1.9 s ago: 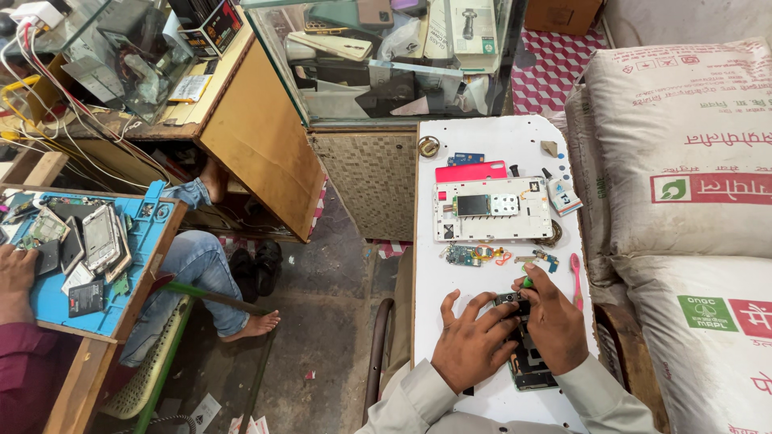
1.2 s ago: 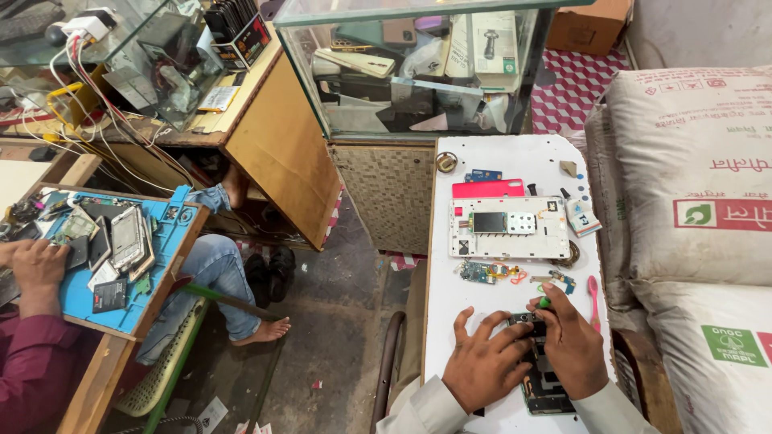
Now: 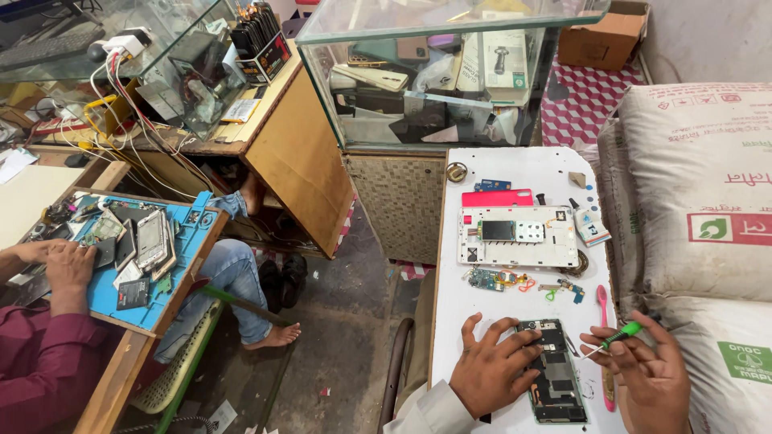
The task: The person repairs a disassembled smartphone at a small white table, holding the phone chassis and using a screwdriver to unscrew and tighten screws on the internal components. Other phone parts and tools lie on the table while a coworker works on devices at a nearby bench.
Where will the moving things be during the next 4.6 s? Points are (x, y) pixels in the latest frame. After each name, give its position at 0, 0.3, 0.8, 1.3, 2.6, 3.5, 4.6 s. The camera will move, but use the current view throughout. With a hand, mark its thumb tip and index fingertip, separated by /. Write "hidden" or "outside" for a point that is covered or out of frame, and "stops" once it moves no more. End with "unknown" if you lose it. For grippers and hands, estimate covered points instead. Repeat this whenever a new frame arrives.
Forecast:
green and black screwdriver: (620, 335) (649, 355) (677, 370) (655, 365) (648, 360) (633, 356) (630, 352)
pink toothbrush: (606, 345) (606, 345) (606, 345) (606, 345) (609, 340) (594, 336) (591, 338)
right hand: (620, 346)/(632, 313) (634, 347)/(648, 338) (661, 348)/(657, 338) (639, 344)/(639, 327) (632, 344)/(634, 328) (612, 343)/(617, 328) (609, 339)/(613, 324)

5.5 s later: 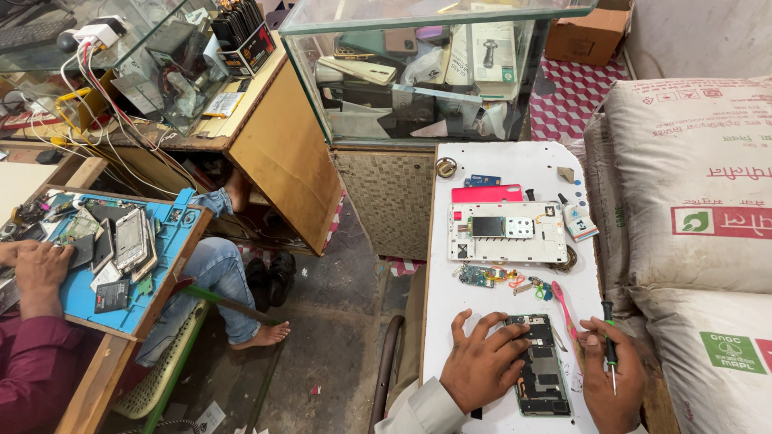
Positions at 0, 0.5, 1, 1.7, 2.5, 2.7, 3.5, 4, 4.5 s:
green and black screwdriver: (610, 348) (610, 349) (610, 348) (611, 358) (613, 359) (614, 359) (613, 364) (614, 366) (615, 370)
left hand: (520, 366)/(525, 346) (519, 366)/(525, 346) (519, 366)/(525, 345) (521, 375)/(525, 356) (521, 376)/(527, 356) (522, 376)/(527, 356) (520, 380)/(524, 362) stops
right hand: (591, 337)/(594, 322) (591, 336)/(593, 322) (590, 336)/(594, 322) (592, 344)/(594, 331) (593, 347)/(595, 333) (594, 346)/(595, 332) (592, 350)/(595, 337) stops

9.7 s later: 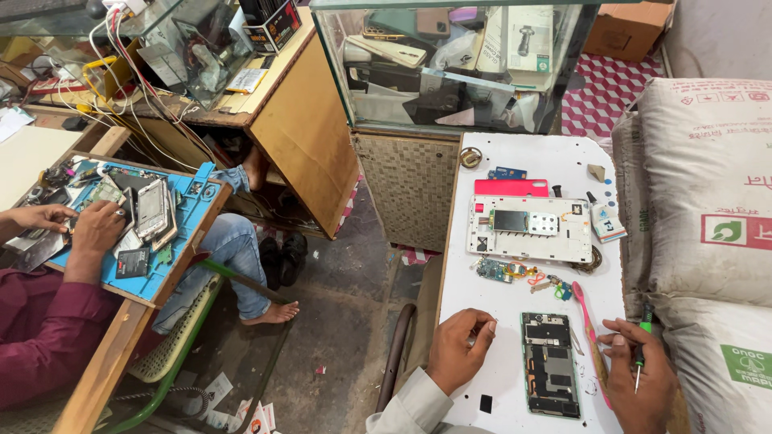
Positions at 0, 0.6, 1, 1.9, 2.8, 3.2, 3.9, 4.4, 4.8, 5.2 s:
green and black screwdriver: (641, 350) (640, 349) (640, 349) (639, 350) (644, 348) (641, 352) (649, 353) (662, 367) stops
left hand: (492, 323)/(490, 324) (494, 323)/(491, 323) (495, 325)/(490, 324) (493, 325)/(489, 323) (494, 323)/(490, 323) (491, 328)/(489, 327) (461, 318)/(463, 308) (456, 325)/(452, 313) (477, 323)/(475, 313) (480, 317)/(476, 314)
right hand: (618, 337)/(619, 322) (617, 335)/(617, 321) (618, 336)/(618, 322) (615, 336)/(616, 322) (620, 336)/(638, 315) (631, 345)/(643, 317) (638, 348)/(646, 319) (640, 354)/(646, 335) stops

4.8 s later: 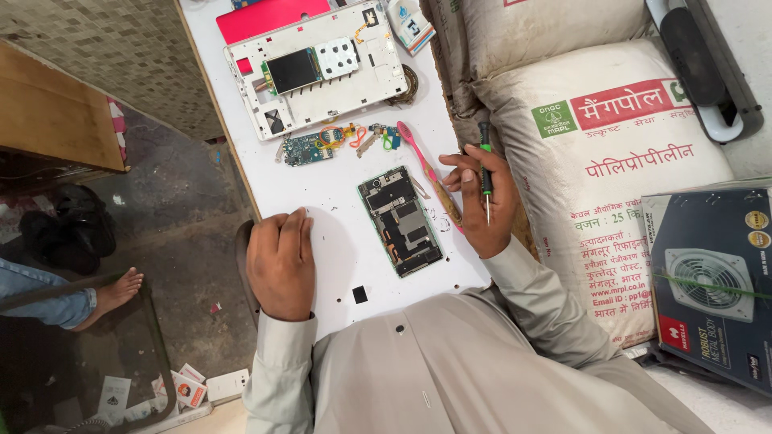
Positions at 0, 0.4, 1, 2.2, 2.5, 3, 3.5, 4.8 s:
left hand: (308, 221)/(299, 211) (309, 211)/(302, 210) (317, 213)/(311, 205) (284, 214)/(282, 206) (298, 220)/(291, 212) (334, 228)/(321, 223) (306, 218)/(298, 220) (309, 230)/(300, 231)

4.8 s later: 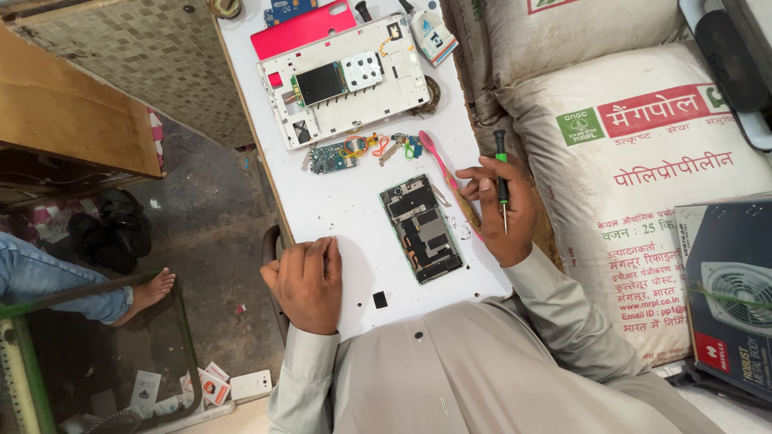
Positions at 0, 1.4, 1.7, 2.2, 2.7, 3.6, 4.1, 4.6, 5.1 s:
green and black screwdriver: (503, 184) (499, 185) (499, 185) (494, 187) (492, 172) stops
left hand: (334, 241)/(326, 241) (313, 234)/(317, 220) (312, 238)/(319, 222) (332, 231)/(323, 216) (335, 219)/(327, 214) (328, 215)/(321, 212) stops
right hand: (484, 179)/(481, 160) (480, 180)/(477, 161) (480, 180)/(476, 162) (474, 179)/(473, 159) (475, 169)/(472, 149) stops

